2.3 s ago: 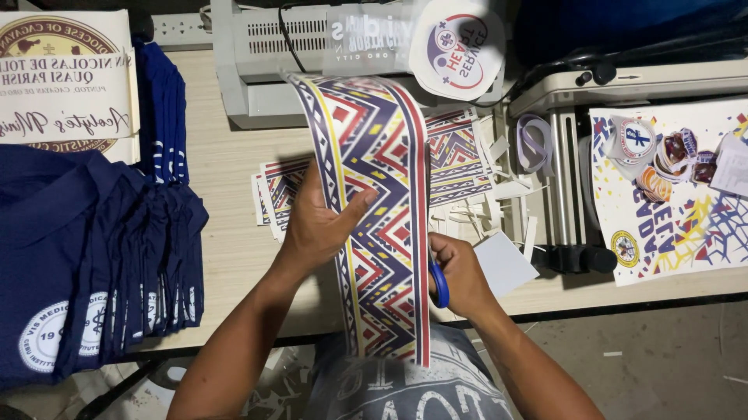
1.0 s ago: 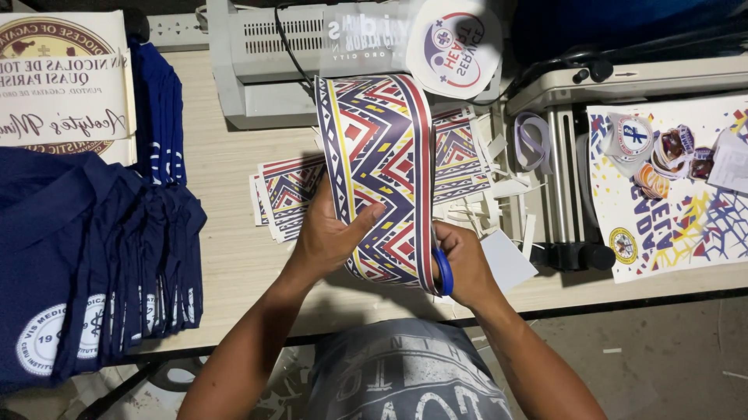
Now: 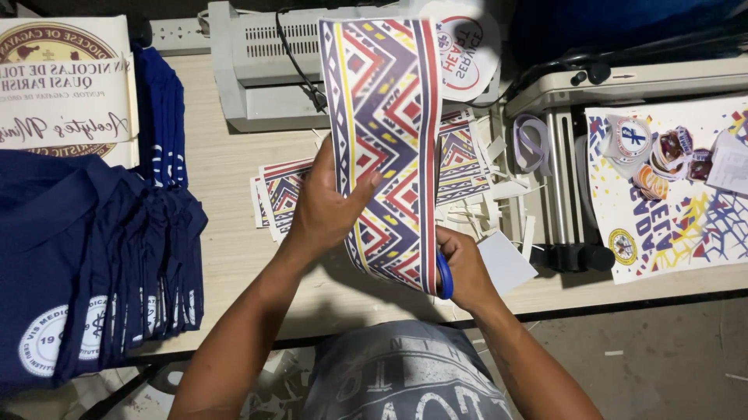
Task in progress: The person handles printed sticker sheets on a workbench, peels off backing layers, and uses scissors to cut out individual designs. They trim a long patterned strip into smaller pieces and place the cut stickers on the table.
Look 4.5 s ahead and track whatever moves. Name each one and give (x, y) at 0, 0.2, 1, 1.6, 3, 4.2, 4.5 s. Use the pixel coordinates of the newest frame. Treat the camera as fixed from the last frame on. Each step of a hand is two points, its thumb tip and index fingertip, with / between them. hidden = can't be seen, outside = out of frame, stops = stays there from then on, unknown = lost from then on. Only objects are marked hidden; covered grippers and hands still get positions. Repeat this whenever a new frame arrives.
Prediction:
blue-handled scissors: (441, 254) (442, 254) (441, 256) (444, 246) (451, 222) (459, 206) (456, 189)
zigzag-patterned printed strip: (386, 157) (386, 157) (385, 156) (391, 164) (402, 178) (411, 189) (401, 189)
left hand: (378, 175)/(366, 137) (376, 182)/(364, 142) (375, 187)/(364, 146) (378, 196)/(371, 162) (390, 214)/(386, 180) (401, 231)/(397, 196) (394, 226)/(390, 190)
right hand: (403, 267)/(402, 240) (403, 267)/(402, 240) (407, 265)/(406, 242) (409, 255)/(406, 232) (415, 233)/(412, 213) (423, 226)/(422, 204) (424, 223)/(422, 202)

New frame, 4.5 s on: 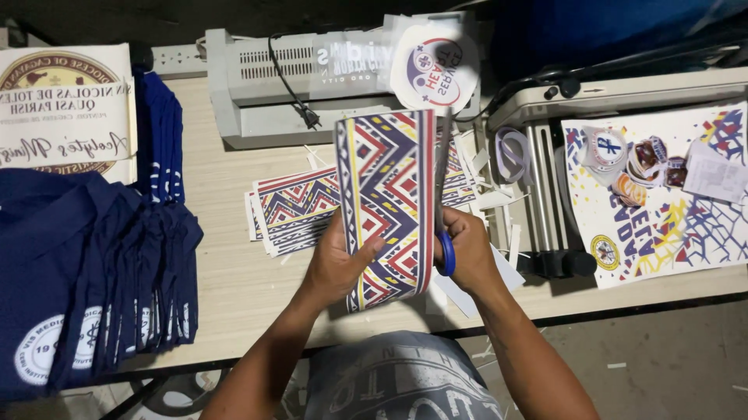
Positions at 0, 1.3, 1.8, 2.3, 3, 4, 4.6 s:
blue-handled scissors: (442, 204) (492, 14) (490, 31) (435, 177) (413, 221) (429, 226) (444, 219)
zigzag-patterned printed strip: (388, 204) (352, 72) (358, 75) (368, 61) stops
zigzag-patterned printed strip: (321, 198) (321, 198) (321, 198) (321, 198) (321, 198) (359, 185) (369, 196)
left hand: (382, 240)/(379, 206) (277, 100)/(280, 98) (269, 114)/(263, 113) (321, 226)/(315, 213) (294, 208)/(264, 189) (286, 204)/(277, 205) (291, 205)/(296, 189)
right hand: (413, 237)/(410, 217) (469, 50)/(482, 52) (493, 63)/(504, 60) (426, 198)/(430, 195) (408, 245)/(412, 241) (420, 249)/(425, 243) (430, 246)/(437, 239)

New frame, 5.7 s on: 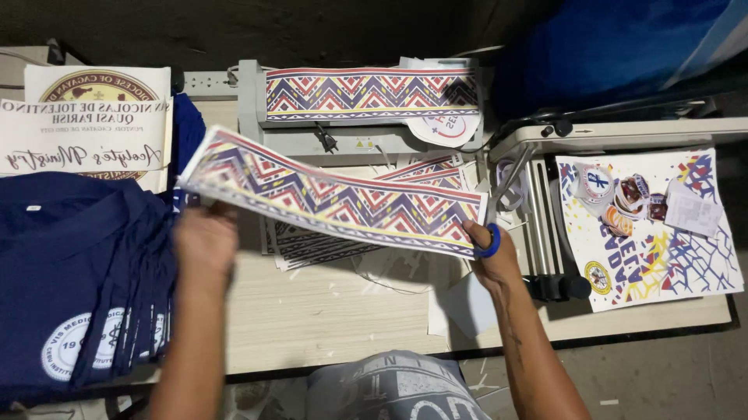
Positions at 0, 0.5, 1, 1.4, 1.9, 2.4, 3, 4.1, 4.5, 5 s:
blue-handled scissors: (500, 201) (450, 204) (440, 197) (421, 232) (402, 252) (403, 250) (403, 245) (409, 235) (409, 234) (417, 229)
zigzag-patterned printed strip: (339, 201) (368, 221) (375, 228) (358, 195) (352, 182) (355, 182) (354, 180) (364, 190) (364, 192) (369, 201)
left hand: (201, 198)/(213, 189) (387, 263)/(399, 241) (412, 270)/(405, 244) (382, 218)/(379, 211) (379, 206)/(378, 199) (381, 208)/(380, 202) (381, 207)/(380, 199) (391, 216)/(389, 207) (392, 217)/(390, 209) (399, 229)/(397, 220)
right hand: (469, 224)/(462, 222) (423, 232)/(416, 230) (412, 228)/(410, 218) (403, 259)/(404, 252) (385, 288)/(389, 281) (385, 285)/(388, 281) (386, 280)/(389, 285) (391, 268)/(393, 275) (390, 268)/(394, 276) (395, 259)/(400, 266)

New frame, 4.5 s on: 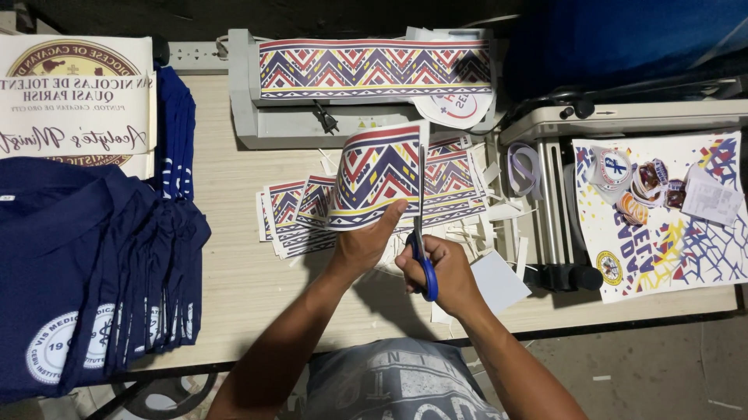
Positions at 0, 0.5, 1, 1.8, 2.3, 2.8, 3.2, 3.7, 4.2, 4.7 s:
blue-handled scissors: (420, 222) (429, 216) (448, 215) (479, 212) (483, 142) (467, 173) (461, 179) (409, 242) stops
zigzag-patterned printed strip: (374, 177) (379, 187) (381, 187) (311, 184) (379, 210) (403, 193) (389, 190) (360, 162) stops
left hand: (404, 205)/(402, 195) (410, 217)/(408, 207) (409, 222)/(403, 205) (254, 160)/(245, 143) (392, 205)/(402, 161) (436, 266)/(426, 253) (412, 213)/(412, 201) (388, 188)/(386, 181) (395, 195)/(395, 185) (394, 195)/(396, 189)
right hand: (399, 257)/(403, 264) (405, 248)/(409, 255) (414, 243)/(417, 247) (455, 235)/(461, 231) (449, 187)/(453, 175) (434, 199)/(439, 193) (427, 215)/(429, 204) (392, 282)/(395, 273) stops

